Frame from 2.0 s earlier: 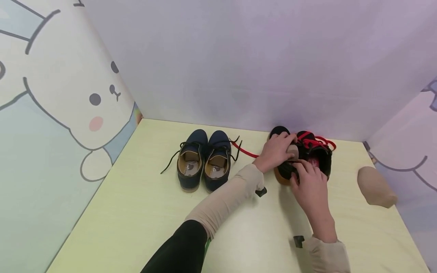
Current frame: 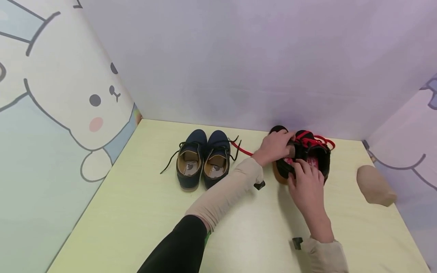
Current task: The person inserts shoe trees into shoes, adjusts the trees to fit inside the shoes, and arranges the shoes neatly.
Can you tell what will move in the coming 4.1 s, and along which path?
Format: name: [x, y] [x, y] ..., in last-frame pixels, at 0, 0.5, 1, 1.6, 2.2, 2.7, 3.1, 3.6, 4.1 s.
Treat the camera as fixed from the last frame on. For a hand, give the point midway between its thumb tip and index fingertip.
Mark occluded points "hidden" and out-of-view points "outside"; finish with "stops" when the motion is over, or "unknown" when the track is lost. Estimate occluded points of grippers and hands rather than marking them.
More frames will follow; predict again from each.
black sneaker with red laces: [283, 160] [283, 160] [283, 162] [281, 149] stops
left hand: [295, 143] [295, 143] [294, 143] [309, 143] [320, 146] stops
right hand: [294, 171] [294, 172] [298, 172] [319, 167] [347, 167] [376, 177] [402, 192] [398, 196] [394, 199]

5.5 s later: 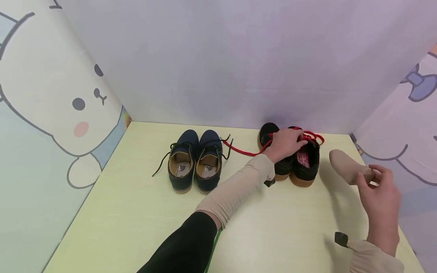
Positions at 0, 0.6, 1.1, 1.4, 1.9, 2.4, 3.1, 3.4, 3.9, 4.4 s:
beige shoe tree: [350, 168] [344, 166] [338, 168] [334, 167] [324, 164] [316, 161] [311, 157] [310, 157] [308, 156] [306, 155]
right hand: [370, 171] [368, 168] [364, 169] [361, 168] [350, 163] [335, 159] [327, 152] [325, 150] [322, 149] [319, 148]

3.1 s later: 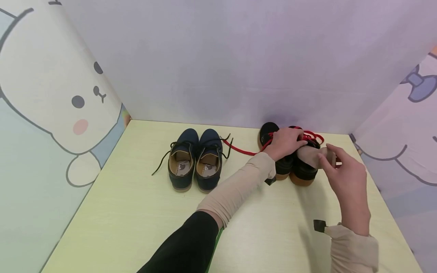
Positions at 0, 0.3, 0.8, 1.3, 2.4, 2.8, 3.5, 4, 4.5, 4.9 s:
beige shoe tree: [313, 157] [312, 156] [309, 156] [308, 155] stops
right hand: [328, 151] [326, 150] [322, 149] [319, 148] [314, 147] [314, 150] [311, 150] [319, 150] stops

